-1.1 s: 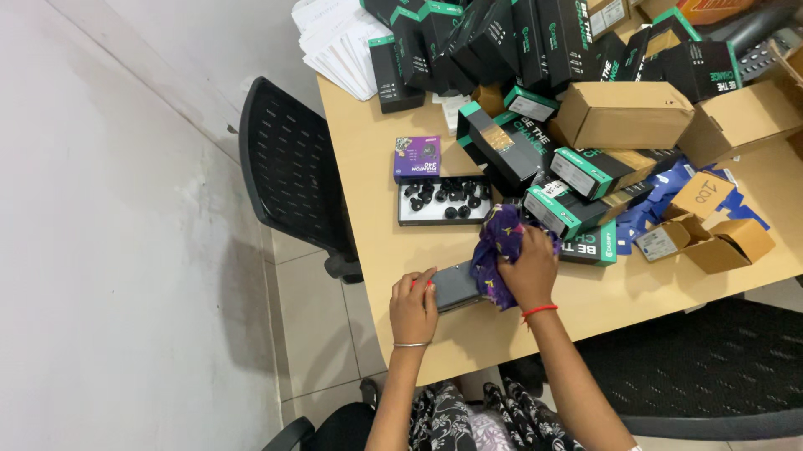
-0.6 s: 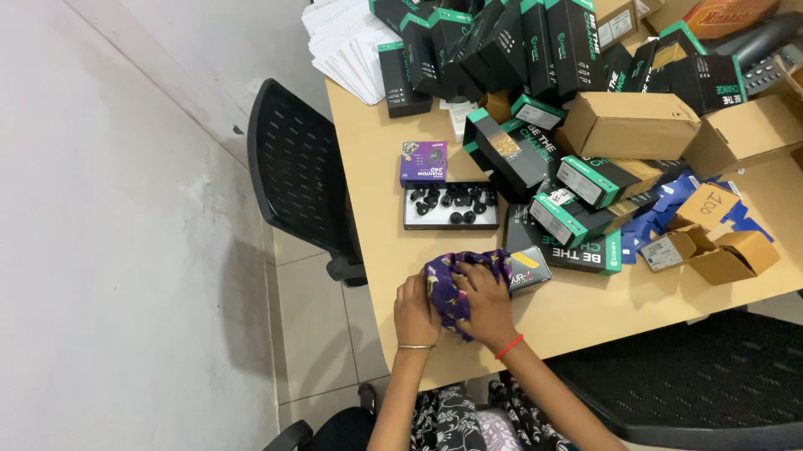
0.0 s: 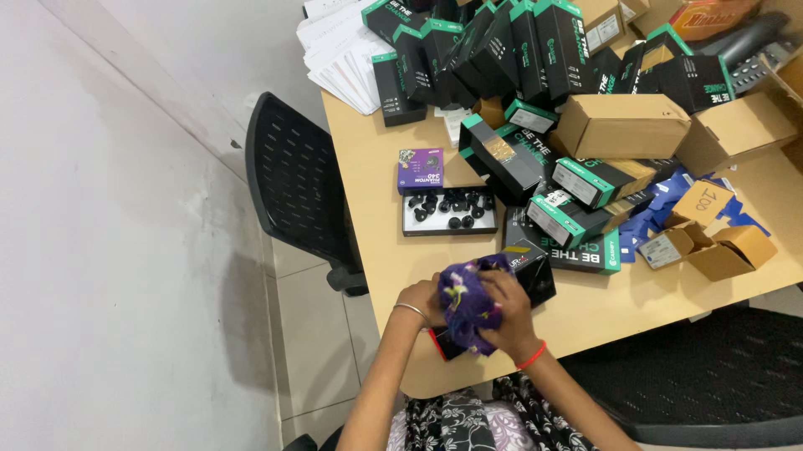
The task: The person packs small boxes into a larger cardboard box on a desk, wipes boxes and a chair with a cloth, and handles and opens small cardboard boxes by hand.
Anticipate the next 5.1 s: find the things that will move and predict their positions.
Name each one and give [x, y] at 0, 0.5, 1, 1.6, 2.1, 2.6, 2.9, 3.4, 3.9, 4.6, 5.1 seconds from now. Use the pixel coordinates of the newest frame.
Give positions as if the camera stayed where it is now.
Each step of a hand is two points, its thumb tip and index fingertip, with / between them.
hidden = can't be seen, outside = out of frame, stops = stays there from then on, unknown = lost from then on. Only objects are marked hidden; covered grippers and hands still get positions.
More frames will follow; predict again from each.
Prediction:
purple floral cloth: [469, 301] [478, 272] [525, 226] [509, 313] [463, 368] [562, 329] [565, 319] [615, 287] [664, 302] [652, 300] [631, 301]
long black box with red end: [497, 304] [474, 324] [455, 284] [455, 263] [480, 275] [450, 340] [447, 312] [458, 292] stops
small cardboard box with white label: [671, 244] [671, 244] [671, 244] [671, 244] [671, 244] [671, 244] [671, 244] [671, 244] [671, 244] [671, 231] [682, 224]
left hand: [449, 316]/[436, 288] [454, 330]/[443, 307] [435, 325]/[421, 293] [446, 308]/[469, 299] [472, 346]/[481, 333] [421, 351]/[417, 322] [415, 302]/[420, 286] [612, 342]/[579, 250] [605, 319]/[599, 280] [630, 345]/[589, 268] [725, 244]/[653, 209]
right hand: [475, 315]/[478, 282] [481, 290]/[483, 246] [528, 236]/[528, 205] [517, 321]/[526, 291] [469, 396]/[466, 378] [574, 335]/[575, 313] [579, 323]/[594, 310] [610, 288]/[611, 254] [677, 309]/[665, 280] [684, 245]/[671, 235] [701, 223]/[694, 222]

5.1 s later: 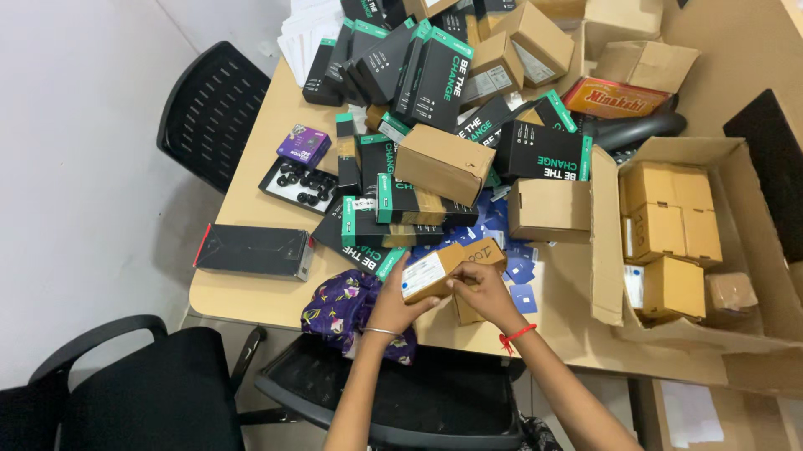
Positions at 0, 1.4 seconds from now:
left hand: [440, 303]/[406, 250] [429, 307]/[413, 271]
right hand: [451, 282]/[451, 279] [511, 257]/[502, 244]

